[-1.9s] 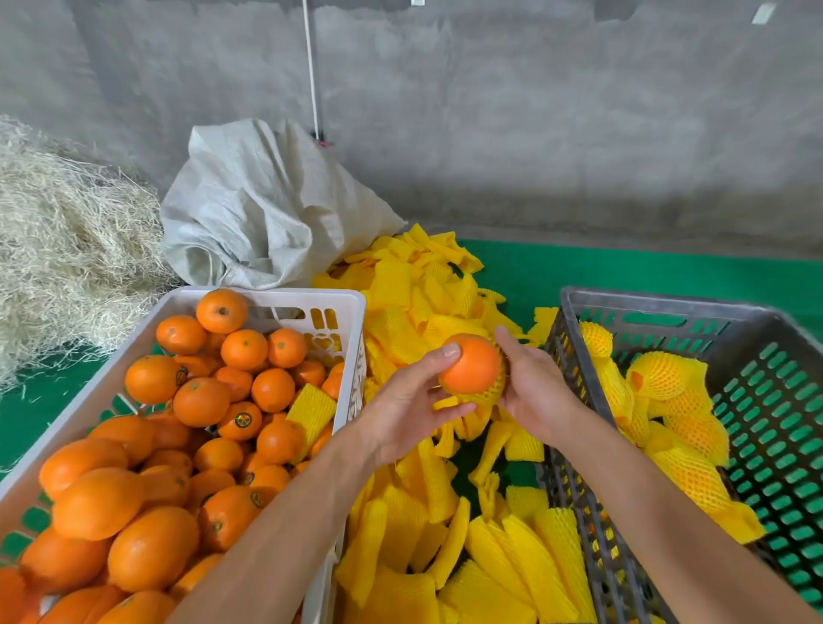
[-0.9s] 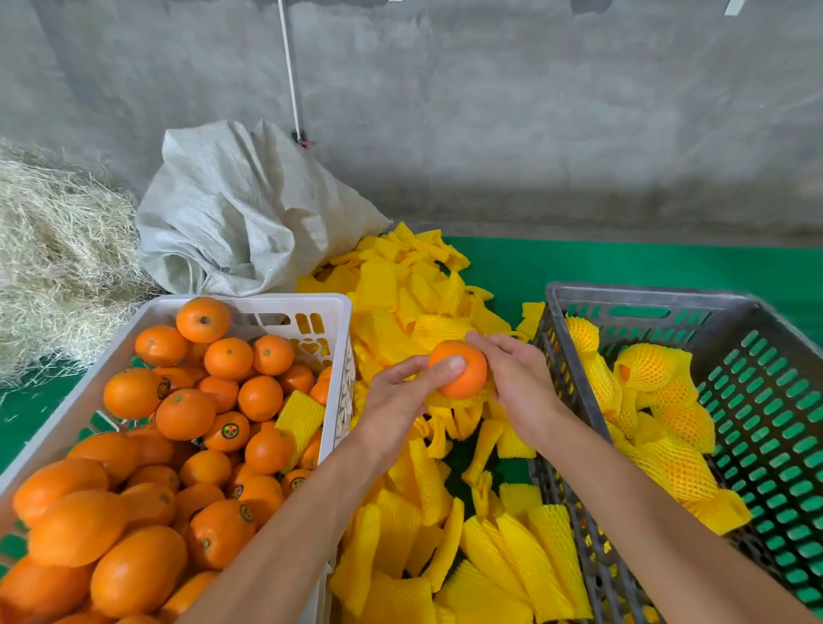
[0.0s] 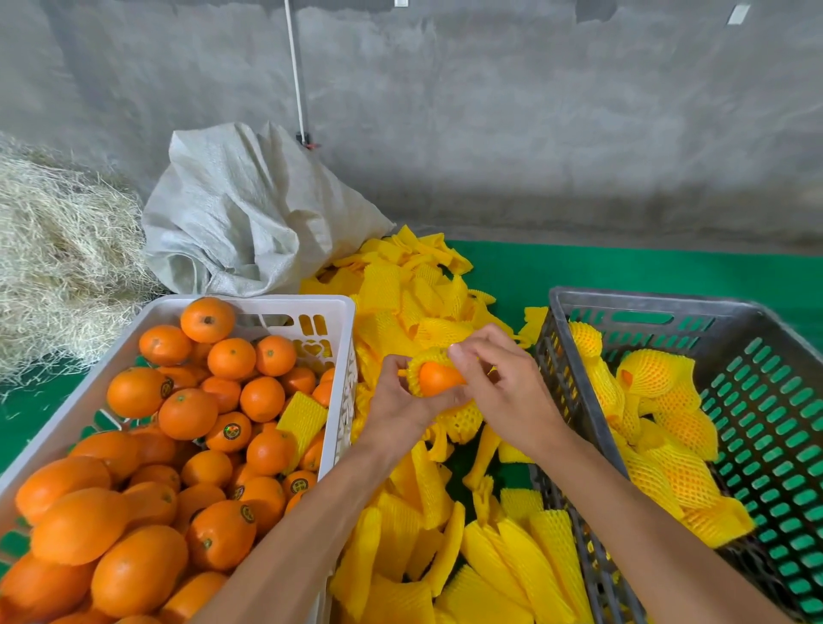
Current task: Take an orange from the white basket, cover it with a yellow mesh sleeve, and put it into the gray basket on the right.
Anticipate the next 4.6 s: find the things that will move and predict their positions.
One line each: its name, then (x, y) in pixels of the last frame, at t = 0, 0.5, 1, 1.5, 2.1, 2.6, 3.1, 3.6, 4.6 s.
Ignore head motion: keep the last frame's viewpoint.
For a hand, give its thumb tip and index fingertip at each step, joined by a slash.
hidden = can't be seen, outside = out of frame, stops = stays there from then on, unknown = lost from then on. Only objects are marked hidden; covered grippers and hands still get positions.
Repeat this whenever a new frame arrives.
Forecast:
orange: (442, 378) (462, 360) (605, 327) hidden hidden hidden hidden hidden hidden
yellow mesh sleeve: (445, 377) (462, 360) (600, 322) (594, 335) (679, 417) stops
yellow mesh sleeve: (430, 486) (430, 486) (430, 486) (430, 486) (438, 498) (457, 506) (452, 381) (457, 371) (468, 367)
left hand: (470, 381)/(423, 355) (463, 394)/(438, 368) (463, 400)/(447, 367) (458, 411)/(446, 384) (436, 496)/(445, 459) (456, 522)/(464, 502) (467, 381)/(450, 379) (450, 379)/(450, 384) (444, 353)/(466, 357)
right hand: (456, 349)/(445, 356) (452, 352)/(462, 335) (581, 329)/(631, 299) (588, 333)/(624, 315) (464, 457)/(475, 452) (457, 448)/(465, 449) (459, 365)/(487, 395) (466, 347)/(465, 369) (477, 334)/(454, 355)

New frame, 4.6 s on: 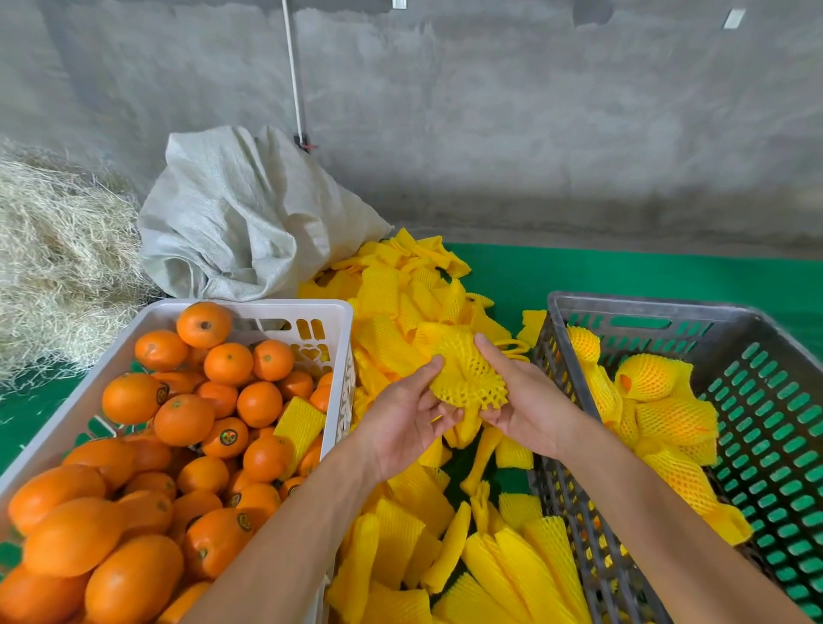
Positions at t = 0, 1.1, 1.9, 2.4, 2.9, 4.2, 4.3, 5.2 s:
orange: (267, 459) (267, 459) (295, 389) (316, 333) (450, 370) (425, 372) (422, 369) (415, 346)
yellow mesh sleeve: (467, 373) (445, 375) (457, 390) (459, 387) (469, 391) (431, 356) (430, 349) (417, 345)
left hand: (443, 359)/(465, 363) (412, 345)/(436, 342) (284, 451)/(278, 423) (349, 337)/(302, 304) (447, 363)/(463, 368) (456, 372)/(430, 377) (445, 366)/(426, 371) (396, 372)/(412, 366)
right hand: (475, 340)/(452, 361) (465, 339)/(439, 343) (465, 355)/(450, 361) (465, 352)/(451, 363) (474, 342)/(457, 347) (437, 370)/(453, 355) (441, 365)/(464, 338) (447, 353)/(453, 378)

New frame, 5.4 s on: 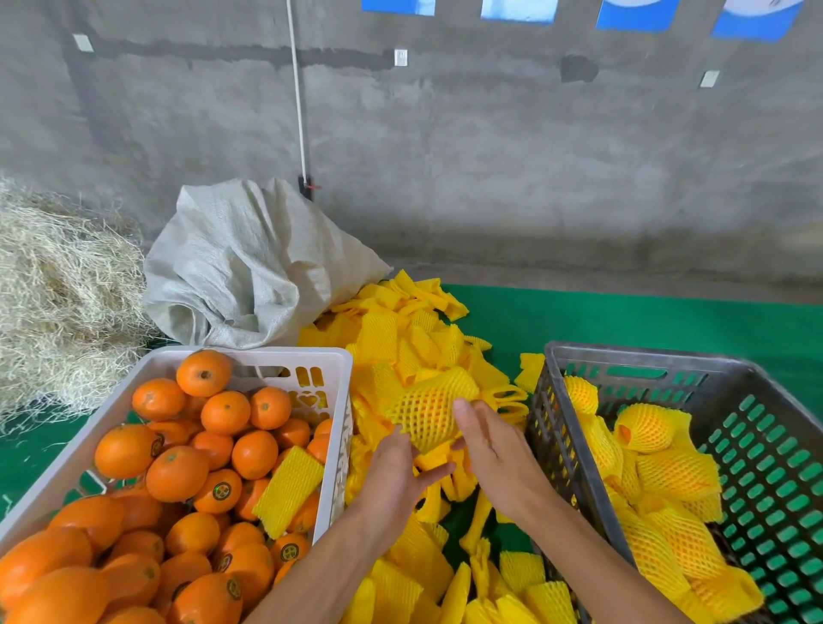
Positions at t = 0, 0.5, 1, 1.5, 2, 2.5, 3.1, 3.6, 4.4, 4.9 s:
orange: (426, 413) (431, 410) (456, 406) (443, 430) (449, 420) (525, 357) (596, 436) (649, 494) stops
yellow mesh sleeve: (431, 409) (439, 405) (456, 405) (442, 428) (452, 417) (522, 352) (581, 394) (647, 494) stops
yellow mesh sleeve: hidden hidden hidden hidden hidden hidden hidden (434, 570) (447, 429) (452, 438)
left hand: (410, 428)/(433, 411) (413, 434)/(439, 441) (420, 406)/(438, 417) (402, 409)/(407, 450) (414, 409)/(432, 420) (431, 418)/(432, 402) (433, 424)/(430, 417) (425, 588)/(434, 546) (469, 460)/(445, 449) (441, 429)/(436, 444)
right hand: (462, 405)/(448, 424) (449, 408)/(451, 388) (443, 423)/(476, 376) (423, 450)/(447, 400) (451, 408)/(462, 387) (507, 380)/(536, 332) (562, 383)/(590, 375) (474, 518)/(480, 507) (449, 441)/(453, 455) (462, 435)/(468, 452)

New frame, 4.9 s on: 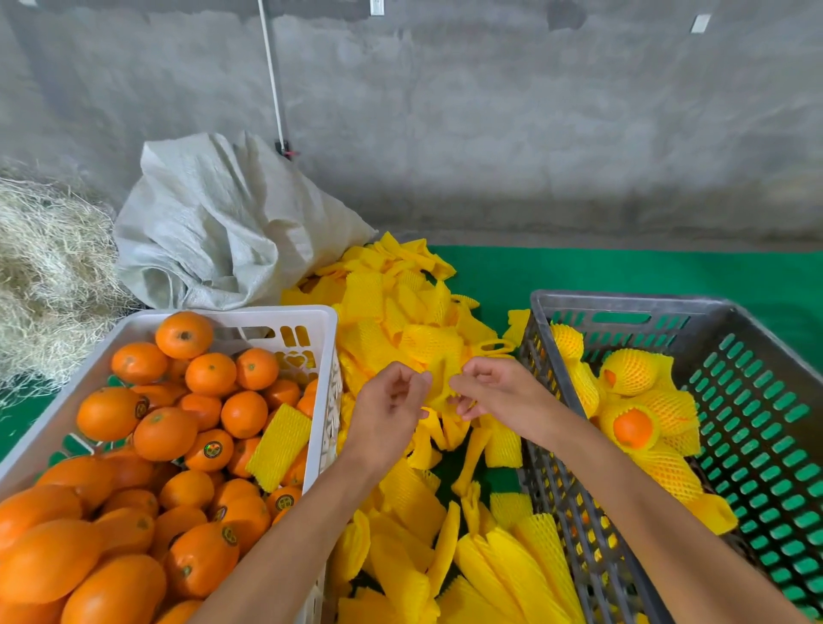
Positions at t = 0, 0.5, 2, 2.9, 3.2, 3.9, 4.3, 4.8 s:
orange: (244, 414) (244, 414) (244, 414) (238, 415) (245, 410) (346, 326) (435, 376) (443, 378)
yellow mesh sleeve: (440, 383) (452, 371) (457, 386) (473, 394) (471, 395) (465, 390) (464, 399) (462, 413)
left hand: (428, 375)/(424, 391) (431, 396)/(444, 389) (424, 361)/(440, 384) (270, 422)/(237, 393) (264, 426)/(238, 392) (373, 328)/(337, 315) (424, 360)/(445, 365) (429, 370)/(456, 374)
right hand: (450, 381)/(456, 397) (469, 362)/(461, 359) (459, 335)/(435, 346) (464, 347)/(459, 358) (461, 346)/(458, 358) (471, 340)/(461, 359) (472, 336)/(454, 371) (474, 338)/(490, 385)

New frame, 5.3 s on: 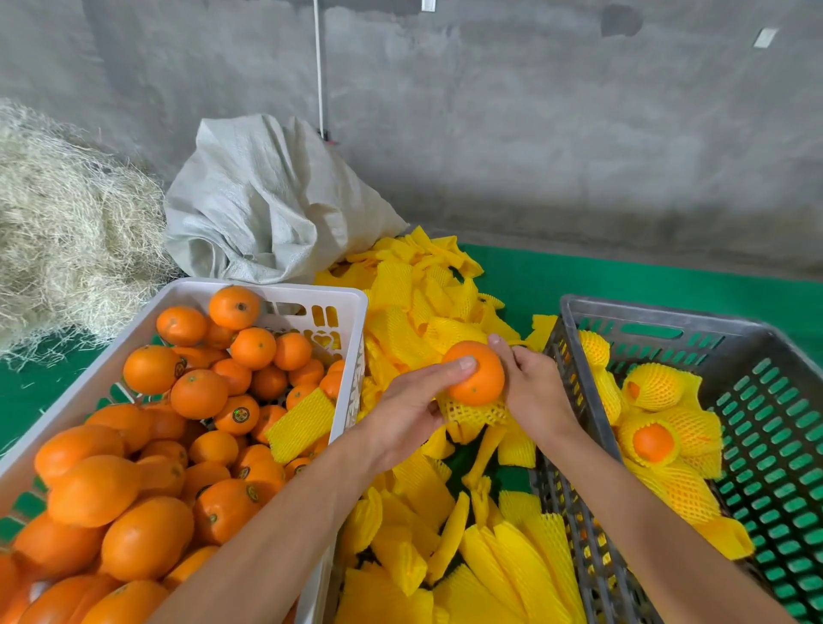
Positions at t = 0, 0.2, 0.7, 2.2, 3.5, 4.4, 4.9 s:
orange: (473, 373) (472, 379) (460, 388) (447, 383) (454, 372) (446, 358) (455, 374)
yellow mesh sleeve: (473, 408) (476, 410) (469, 414) (447, 388) (452, 362) (447, 353) (455, 364)
left hand: (476, 365)/(474, 359) (484, 377)/(470, 363) (485, 388)/(445, 369) (463, 374)/(418, 346) (477, 381)/(444, 341) (458, 372)/(423, 331) (480, 392)/(443, 335)
right hand: (492, 336)/(495, 381) (496, 333)/(508, 374) (471, 350)/(494, 364) (473, 357)/(475, 368) (474, 359)/(466, 344) (476, 368)/(474, 324) (483, 366)/(476, 331)

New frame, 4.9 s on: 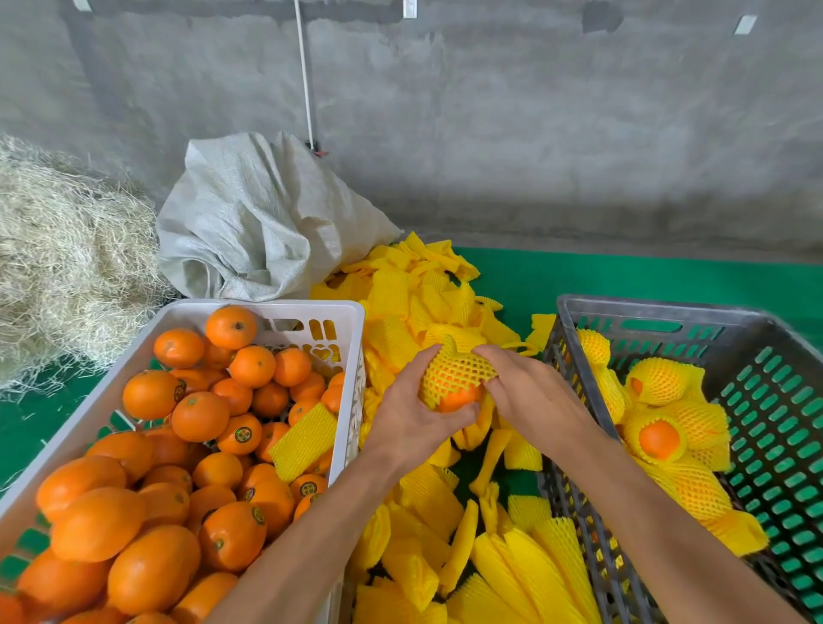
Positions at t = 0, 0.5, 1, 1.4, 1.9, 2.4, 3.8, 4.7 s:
orange: (455, 383) (433, 359) (438, 374) (438, 366) (444, 371) (437, 369) (681, 402) (681, 402)
yellow mesh sleeve: (455, 373) (436, 354) (441, 370) (438, 358) (442, 366) (434, 363) (680, 401) (680, 401)
left hand: (482, 400)/(441, 344) (454, 370)/(414, 346) (477, 381)/(423, 357) (462, 362)/(421, 355) (472, 377)/(416, 341) (460, 372)/(408, 335) (370, 351)/(364, 335) (362, 354)/(350, 342)
right hand: (483, 372)/(474, 338) (473, 366)/(475, 329) (485, 367)/(468, 346) (469, 364)/(465, 347) (480, 367)/(472, 345) (471, 362)/(459, 347) (485, 392)/(489, 355) (429, 412)/(440, 385)

